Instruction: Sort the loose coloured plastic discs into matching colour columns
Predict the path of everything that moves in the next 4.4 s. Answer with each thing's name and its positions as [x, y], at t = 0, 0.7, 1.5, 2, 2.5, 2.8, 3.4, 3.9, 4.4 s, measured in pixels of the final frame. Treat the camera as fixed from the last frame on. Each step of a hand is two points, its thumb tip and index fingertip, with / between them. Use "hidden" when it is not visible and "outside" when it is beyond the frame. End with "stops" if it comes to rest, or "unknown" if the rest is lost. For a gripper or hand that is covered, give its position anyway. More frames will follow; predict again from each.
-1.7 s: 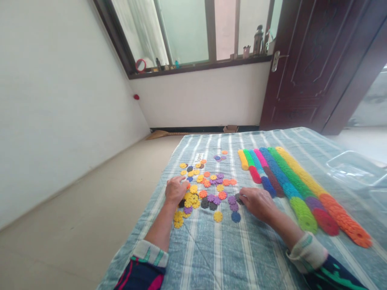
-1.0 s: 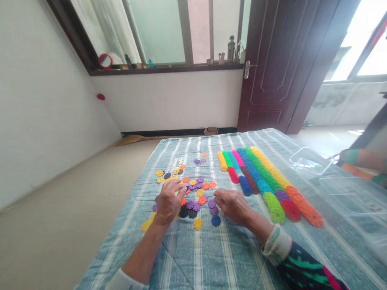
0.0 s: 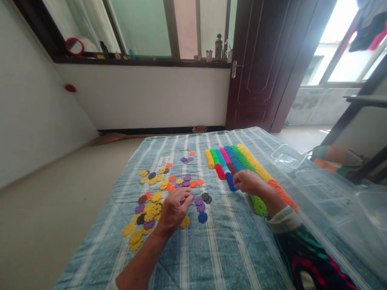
blue plastic disc: [233, 183] [233, 189] [234, 191] [234, 191] [234, 191] [234, 191] hidden hidden hidden
yellow plastic disc: hidden hidden hidden hidden hidden [162, 180] [179, 175] [208, 169] [209, 165]
left hand: [192, 195]/[193, 200] [176, 189]/[178, 192] [151, 188]/[153, 188] [157, 190]/[161, 184] [162, 191]/[168, 190] [162, 182]/[166, 184] [178, 174]/[179, 174] [206, 170]/[209, 169] [207, 167]/[210, 163]
right hand: [238, 186]/[234, 188] [231, 185]/[230, 187] [209, 214]/[210, 220] [210, 221]/[211, 227] [210, 222]/[211, 228] [210, 222]/[210, 228] [209, 222]/[208, 228] [208, 222]/[206, 227] [208, 222]/[206, 226]

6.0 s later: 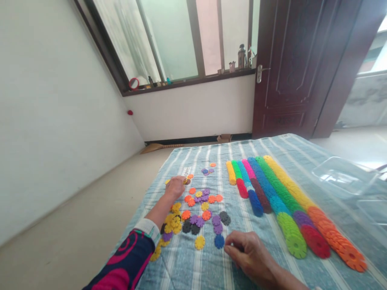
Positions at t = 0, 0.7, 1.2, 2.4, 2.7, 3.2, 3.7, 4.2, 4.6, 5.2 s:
yellow plastic disc: hidden [193, 176] [233, 180] hidden hidden hidden hidden hidden hidden hidden
brown plastic disc: [187, 181] [187, 181] [187, 181] [187, 181] [187, 181] [187, 181] [186, 181] [186, 182] [215, 201] [246, 225]
right hand: [227, 249]/[227, 257] [227, 248]/[225, 255] [226, 247]/[224, 252] [228, 249]/[225, 255] [228, 249]/[226, 257] [227, 248]/[226, 255] [228, 249]/[227, 255] [229, 248]/[228, 255] [236, 225]/[233, 223] [250, 222]/[249, 230]

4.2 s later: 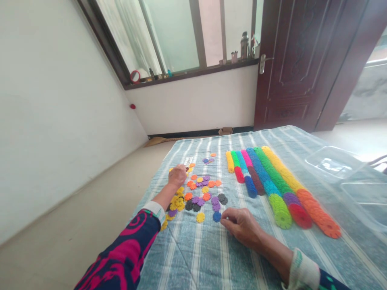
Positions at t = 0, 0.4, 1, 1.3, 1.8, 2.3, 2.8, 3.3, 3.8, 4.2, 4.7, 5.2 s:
brown plastic disc: [187, 169] [212, 184] [239, 203] [265, 183] [263, 185] [263, 190] hidden hidden hidden hidden hidden hidden
yellow plastic disc: hidden hidden hidden hidden hidden hidden hidden hidden hidden [190, 169] [229, 170] [230, 168]
left hand: [184, 169]/[185, 172] [209, 182]/[208, 190] [222, 213]/[224, 220] [205, 212]/[207, 216] [204, 214]/[207, 216] [203, 213]/[207, 217] [204, 218]/[206, 225] [190, 200]/[192, 205] [185, 179]/[187, 178] [188, 171]/[188, 174] [226, 168]/[228, 172] [229, 168]/[228, 167]
right hand: [224, 221]/[222, 227] [230, 202]/[228, 202] [242, 200]/[241, 207] [269, 181]/[267, 187] [266, 185]/[262, 188] [265, 186]/[263, 187] [241, 209]/[244, 215] [236, 213]/[239, 219] [235, 212]/[238, 218] [233, 210]/[236, 214] [232, 210]/[234, 212] [232, 209]/[234, 211]

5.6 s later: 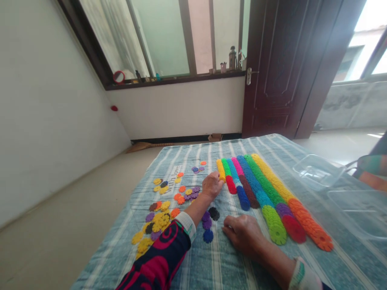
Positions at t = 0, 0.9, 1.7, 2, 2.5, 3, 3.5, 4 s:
yellow plastic disc: hidden hidden hidden [201, 169] [206, 172] [212, 175] [222, 180] [222, 178]
left hand: [221, 181]/[220, 179] [202, 173]/[205, 171] [201, 174]/[204, 171] [200, 173]/[203, 169] [200, 170]/[201, 172] [210, 173]/[211, 177] [219, 177]/[220, 179] [222, 181]/[221, 178]

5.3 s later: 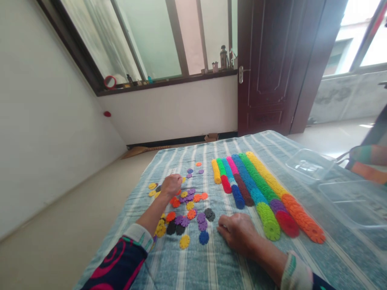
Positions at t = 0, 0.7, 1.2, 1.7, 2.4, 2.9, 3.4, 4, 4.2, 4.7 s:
yellow plastic disc: [183, 180] [218, 181] [218, 181] hidden hidden hidden hidden hidden hidden hidden
yellow plastic disc: hidden hidden hidden hidden hidden [175, 188] [183, 184] [218, 181] stops
left hand: [182, 179]/[183, 185] [215, 179]/[216, 183] [216, 183]/[217, 182] [177, 180]/[179, 178] [173, 184]/[174, 179] [170, 187]/[172, 188] [181, 185]/[184, 183] [215, 180]/[220, 180] [215, 180]/[218, 179] [217, 183]/[216, 182]

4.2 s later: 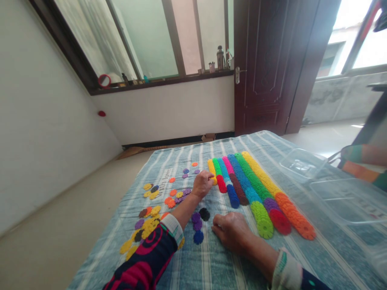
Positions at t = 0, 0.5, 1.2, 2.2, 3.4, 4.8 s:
yellow plastic disc: [180, 195] [180, 195] hidden [214, 181] [215, 180] hidden
left hand: [211, 180]/[214, 179] [212, 184]/[212, 182] [179, 198]/[181, 198] [213, 183]/[215, 186] [215, 183]/[216, 181] [183, 210]/[183, 211]

